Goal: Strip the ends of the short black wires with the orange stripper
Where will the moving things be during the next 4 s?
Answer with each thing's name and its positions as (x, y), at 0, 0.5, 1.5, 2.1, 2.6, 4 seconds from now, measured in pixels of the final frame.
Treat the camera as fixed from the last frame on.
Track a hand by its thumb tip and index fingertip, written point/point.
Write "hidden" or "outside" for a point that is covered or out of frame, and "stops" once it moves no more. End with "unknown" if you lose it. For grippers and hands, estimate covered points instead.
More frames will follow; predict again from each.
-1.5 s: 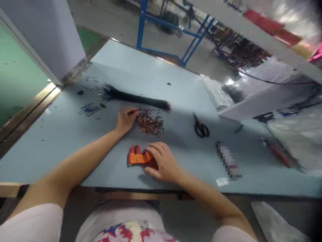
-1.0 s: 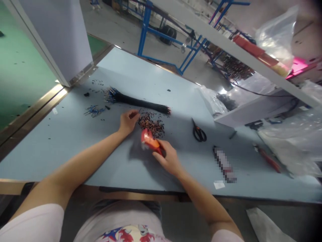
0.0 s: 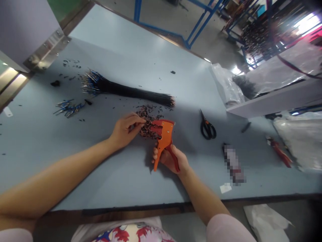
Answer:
orange wire stripper: (165, 138) (165, 139) (165, 142) (182, 134) (166, 141) (166, 142)
short black wire piece: (144, 123) (146, 125) (146, 129) (137, 118) (145, 125) (145, 131)
left hand: (143, 124)/(146, 123) (144, 126)/(147, 125) (146, 130)/(147, 132) (138, 119)/(139, 121) (145, 126)/(146, 122) (144, 132)/(145, 133)
right hand: (171, 145)/(157, 145) (169, 147)/(156, 146) (164, 151)/(158, 153) (181, 141)/(171, 141) (170, 149)/(158, 149) (166, 155)/(157, 151)

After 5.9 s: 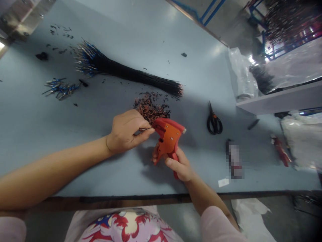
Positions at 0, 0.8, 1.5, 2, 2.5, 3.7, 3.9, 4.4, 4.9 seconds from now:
short black wire piece: (147, 129) (146, 130) (147, 128) (147, 128) (145, 123) (146, 112) (149, 116) (151, 117) (153, 119)
left hand: (153, 130)/(149, 132) (154, 131)/(150, 131) (154, 129)/(149, 130) (155, 130)/(149, 130) (149, 122)/(144, 126) (152, 111)/(143, 120) (154, 114)/(146, 122) (155, 116)/(147, 125) (156, 121)/(153, 121)
right hand: (166, 161)/(159, 147) (165, 163)/(159, 147) (164, 163)/(158, 147) (164, 164)/(158, 148) (165, 161)/(158, 147) (170, 151)/(158, 143) (170, 152)/(157, 143) (169, 153)/(157, 146) (172, 151)/(162, 147)

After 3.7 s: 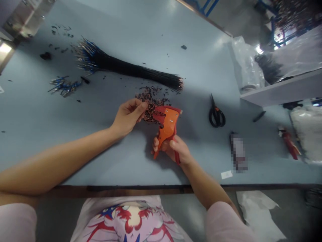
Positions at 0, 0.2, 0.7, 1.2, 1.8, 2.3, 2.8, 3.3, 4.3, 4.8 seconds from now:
orange wire stripper: (169, 127) (168, 127) (168, 128) (171, 128) (172, 127) (170, 126) (172, 126) (172, 128) (181, 122) (171, 126)
short black wire piece: (145, 104) (149, 108) (150, 110) (152, 112) (151, 114) (153, 108) (154, 112) (153, 113) (143, 103) (154, 112)
left hand: (151, 103)/(143, 112) (153, 106)/(145, 115) (154, 108)/(147, 118) (156, 113)/(153, 114) (152, 114)/(150, 116) (152, 107)/(153, 106) (154, 114)/(153, 111) (155, 115)/(154, 112) (145, 102)/(145, 102) (153, 115)/(152, 113)
right hand: (170, 142)/(158, 135) (170, 142)/(158, 136) (169, 144)/(158, 138) (172, 141)/(162, 139) (172, 139)/(166, 139) (174, 138)/(162, 135) (175, 139)/(162, 136) (172, 141)/(162, 137) (182, 128)/(173, 129) (175, 137)/(161, 135)

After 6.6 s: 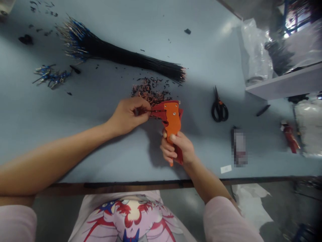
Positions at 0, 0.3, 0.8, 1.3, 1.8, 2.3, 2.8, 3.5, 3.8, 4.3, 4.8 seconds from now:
orange wire stripper: (172, 124) (187, 116) (172, 120) (172, 124) (170, 129) (170, 129) (170, 129) (176, 121) (177, 120) (175, 123) (187, 117)
short black wire piece: (150, 111) (143, 101) (157, 113) (160, 120) (161, 126) (160, 127) (160, 127) (159, 124) (159, 119) (137, 93) hidden
left hand: (149, 113)/(150, 113) (144, 104)/(144, 105) (159, 113)/(155, 112) (161, 122)/(160, 121) (163, 128)/(165, 126) (163, 128)/(167, 128) (162, 129)/(166, 127) (160, 126)/(158, 124) (160, 124)/(159, 117) (138, 94)/(140, 92) (72, 74)/(67, 61)
right hand: (169, 136)/(165, 138) (184, 125)/(177, 125) (176, 129)/(162, 129) (178, 134)/(162, 133) (175, 139)/(160, 140) (175, 138)/(164, 142) (175, 137)/(166, 144) (181, 121)/(171, 128) (186, 121)/(171, 126) (184, 129)/(166, 128) (190, 117)/(179, 120)

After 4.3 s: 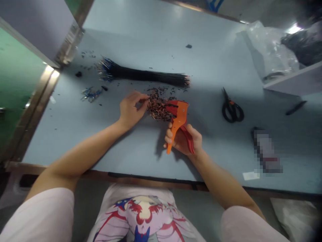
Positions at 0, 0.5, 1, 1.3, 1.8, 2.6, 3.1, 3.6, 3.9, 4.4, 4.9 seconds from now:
orange wire stripper: (179, 121) (190, 115) (192, 113) (190, 113) (188, 114) stops
left hand: (147, 100)/(150, 98) (104, 90)/(100, 83) (171, 153)/(173, 140) (167, 137)/(169, 127) (164, 131)/(156, 131) (163, 135)/(161, 132) (163, 135)/(161, 133) (165, 129)/(159, 130) (120, 82)/(118, 85) (104, 86)/(100, 85) (99, 84)/(97, 85)
right hand: (187, 125)/(172, 126) (193, 116)/(183, 119) (195, 113)/(188, 113) (193, 113)/(188, 114) (190, 113)/(185, 114) (189, 114)/(182, 116) stops

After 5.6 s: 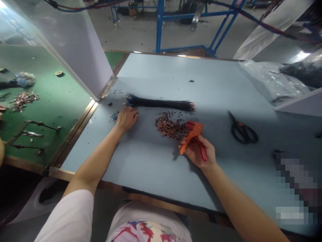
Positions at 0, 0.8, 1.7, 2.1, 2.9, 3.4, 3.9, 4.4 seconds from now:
left hand: (137, 115)/(137, 115) (127, 111)/(124, 115) (143, 117)/(142, 119) (151, 109)/(150, 106) (170, 104)/(169, 104) (171, 99)/(168, 100) (179, 98)/(178, 99) (184, 100)/(182, 101)

